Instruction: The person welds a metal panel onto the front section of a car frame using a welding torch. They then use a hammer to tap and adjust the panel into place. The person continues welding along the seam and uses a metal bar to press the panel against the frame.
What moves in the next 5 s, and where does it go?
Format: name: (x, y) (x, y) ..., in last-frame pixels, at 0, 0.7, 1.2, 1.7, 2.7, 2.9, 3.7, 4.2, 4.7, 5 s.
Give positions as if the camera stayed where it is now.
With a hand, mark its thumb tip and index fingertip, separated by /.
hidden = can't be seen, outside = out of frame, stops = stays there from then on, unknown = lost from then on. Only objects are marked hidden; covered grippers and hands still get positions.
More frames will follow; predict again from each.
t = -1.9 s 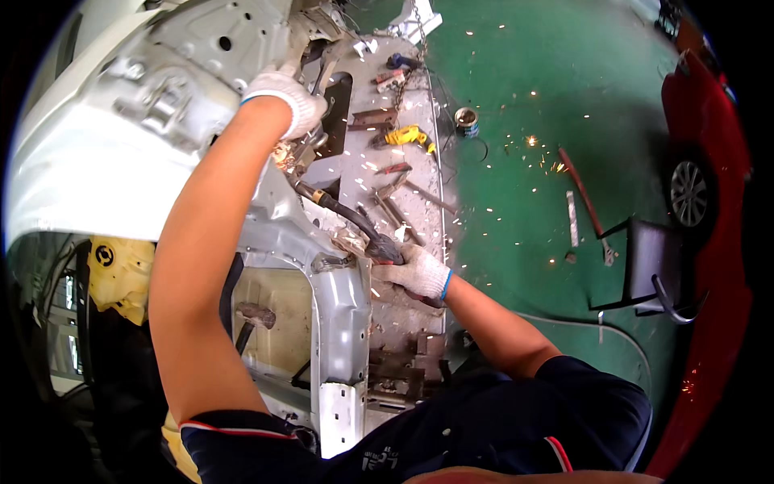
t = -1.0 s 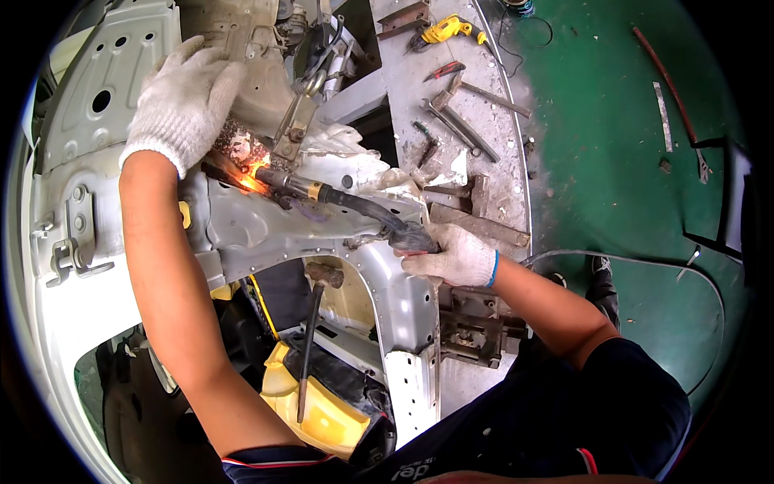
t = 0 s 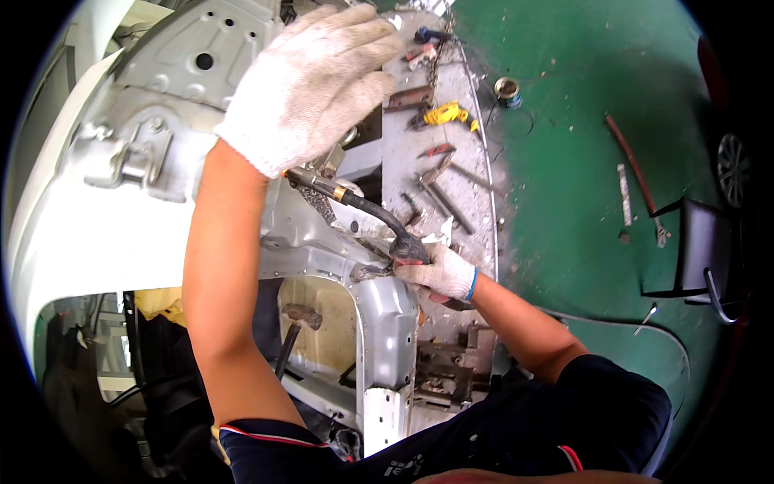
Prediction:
MIG welding torch with black neck and red handle: (394, 226) (468, 248) (404, 264) (372, 241) (405, 212) (414, 211) (377, 243) (390, 243) (404, 226) (408, 255)
left hand: (377, 77)/(402, 42) (312, 302)/(306, 289) (364, 303)/(338, 300) (370, 308)/(336, 301) (381, 289)/(360, 290) (380, 291)/(360, 291) (370, 304)/(346, 302) (377, 302)/(353, 301) (380, 288)/(360, 289) (376, 298)/(351, 297)
right hand: (399, 274)/(404, 274) (459, 293)/(460, 291) (417, 302)/(415, 294) (388, 283)/(386, 283) (407, 263)/(405, 266) (412, 264)/(401, 258) (386, 285)/(385, 286) (392, 288)/(397, 292) (399, 272)/(392, 268) (406, 305)/(405, 306)

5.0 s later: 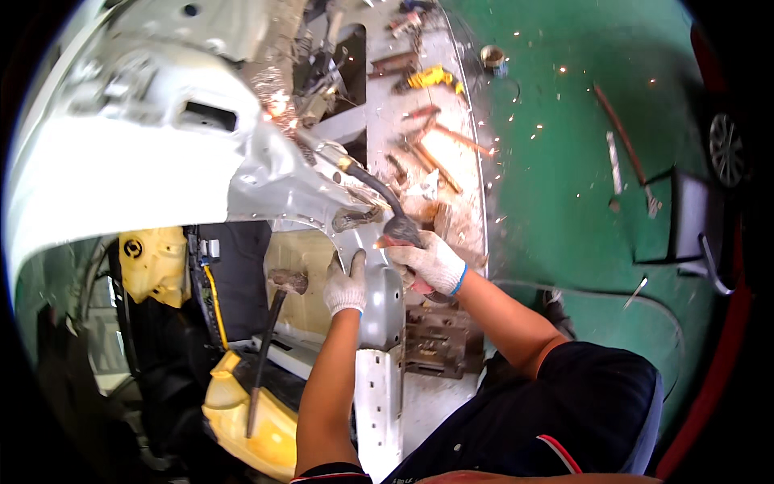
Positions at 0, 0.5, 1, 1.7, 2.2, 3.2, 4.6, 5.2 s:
MIG welding torch with black neck and red handle: (391, 201) (358, 199) (364, 195) (422, 187) (362, 202) (368, 181) (355, 190) (379, 171)
right hand: (390, 252)/(389, 256) (366, 243)/(372, 249) (371, 242)/(377, 246) (414, 236)/(409, 234) (372, 247)/(378, 253) (375, 233)/(381, 239) (362, 233)/(363, 236) (375, 224)/(381, 233)

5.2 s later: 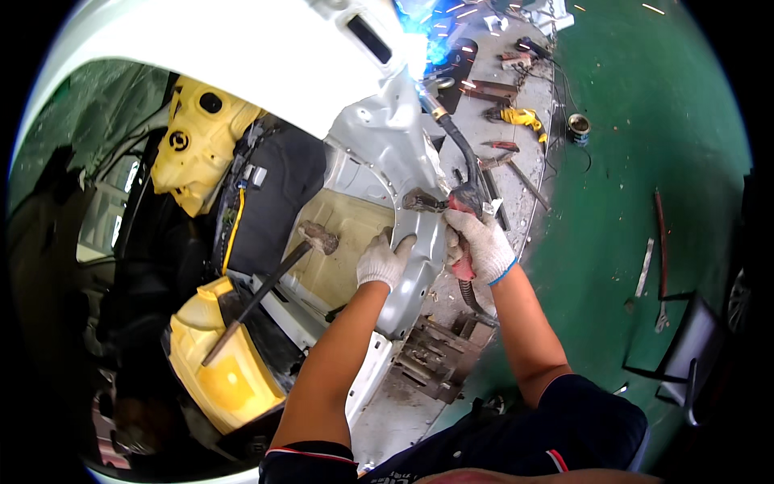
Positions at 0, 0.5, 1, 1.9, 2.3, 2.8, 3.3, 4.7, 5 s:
MIG welding torch with black neck and red handle: (472, 171) (456, 180) (446, 171) (470, 170) (449, 162) (467, 153) (485, 147) (479, 149) (495, 154)
right hand: (448, 215)/(447, 227) (442, 222)/(436, 226) (438, 213)/(432, 218) (458, 214)/(451, 217) (442, 206)/(433, 208) (458, 200)/(455, 208) (469, 194)/(460, 195) (461, 196)/(455, 204) (472, 198)/(462, 194)

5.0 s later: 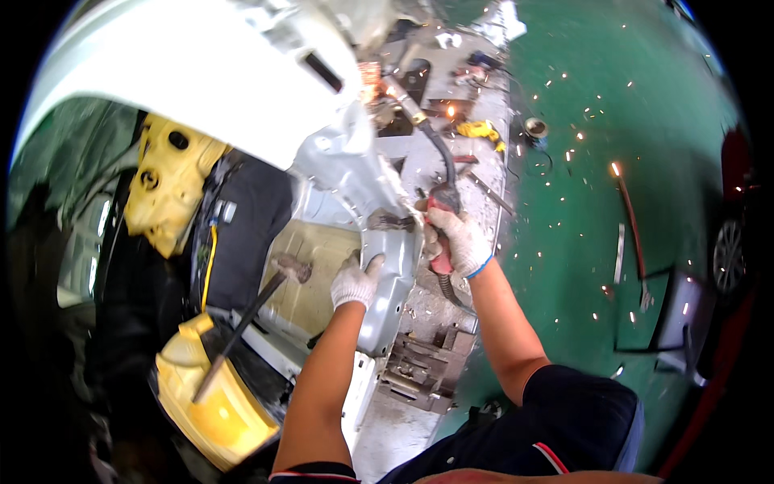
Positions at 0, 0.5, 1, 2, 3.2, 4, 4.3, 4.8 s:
MIG welding torch with black neck and red handle: (450, 169) (412, 186) (420, 175) (414, 190) (502, 196) (406, 216) (401, 205) (404, 202)
left hand: (383, 255)/(357, 254) (372, 261)/(345, 258) (375, 263)/(349, 260) (374, 261)/(345, 258) (382, 256)/(356, 255) (360, 264)/(341, 260) (365, 265)/(342, 257) (372, 264)/(347, 261)
right hand: (432, 213)/(423, 211) (404, 225)/(402, 235) (415, 218)/(416, 227) (406, 231)/(400, 231) (469, 228)/(463, 231) (410, 257)/(405, 262) (404, 243)/(399, 249) (402, 247)/(401, 253)

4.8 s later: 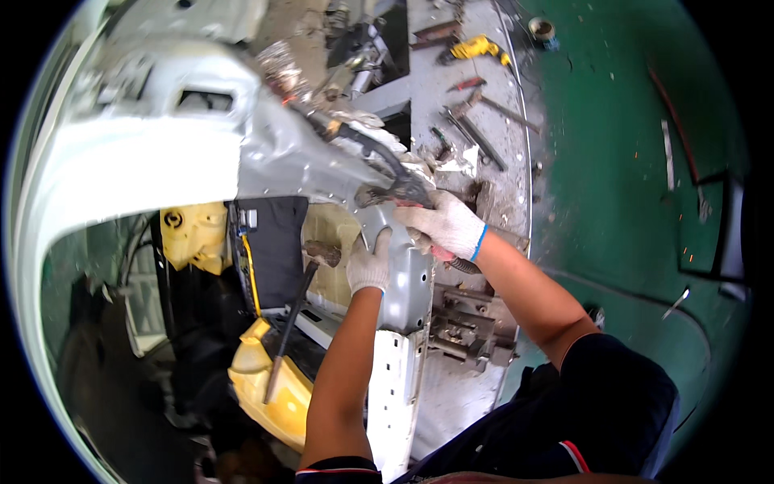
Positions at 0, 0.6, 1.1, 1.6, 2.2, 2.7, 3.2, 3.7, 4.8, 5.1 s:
MIG welding torch with black neck and red handle: (388, 161) (424, 146) (389, 175) (391, 168) (441, 145) (388, 176) (395, 171) (404, 157) (392, 175) (409, 158)
right hand: (398, 215)/(404, 219) (414, 204)/(412, 205) (391, 221)/(395, 226) (395, 217)/(400, 218) (423, 200)/(424, 206) (394, 227)/(402, 232) (398, 222)/(404, 227) (403, 210)/(407, 214) (396, 226)/(402, 230) (406, 212)/(414, 218)

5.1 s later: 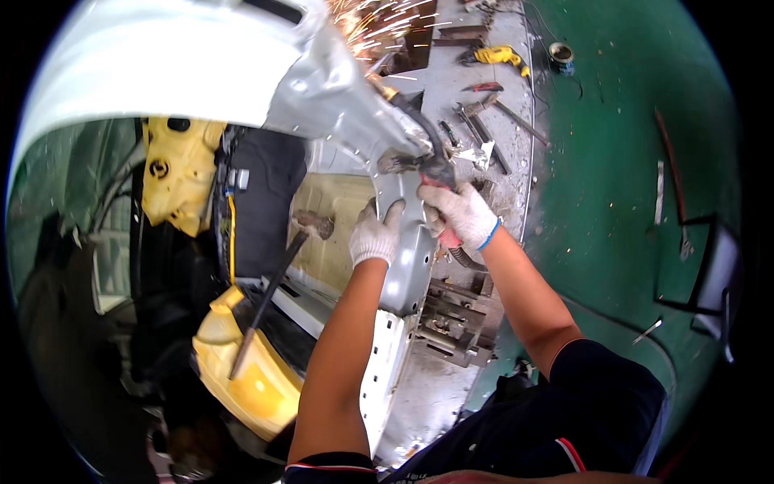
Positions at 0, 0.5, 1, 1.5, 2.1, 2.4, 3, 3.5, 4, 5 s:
MIG welding torch with black neck and red handle: (433, 142) (478, 142) (405, 168) (412, 165) (439, 141) (428, 163) (407, 166) (427, 148) (471, 149) (408, 166)
left hand: (401, 203)/(373, 204) (401, 204)/(375, 204) (377, 219)/(363, 213) (388, 217)/(367, 213) (399, 203)/(374, 204) (394, 208)/(371, 206) (377, 221)/(359, 213) (394, 208)/(369, 206) (399, 205)/(372, 205) (375, 219)/(351, 208)
right hand: (423, 193)/(427, 202) (452, 192)/(447, 196) (408, 211)/(405, 214) (415, 207)/(415, 212) (429, 191)/(432, 202) (424, 210)/(423, 213) (412, 209)/(409, 213) (423, 199)/(426, 208) (450, 197)/(445, 201) (413, 206)/(413, 214)

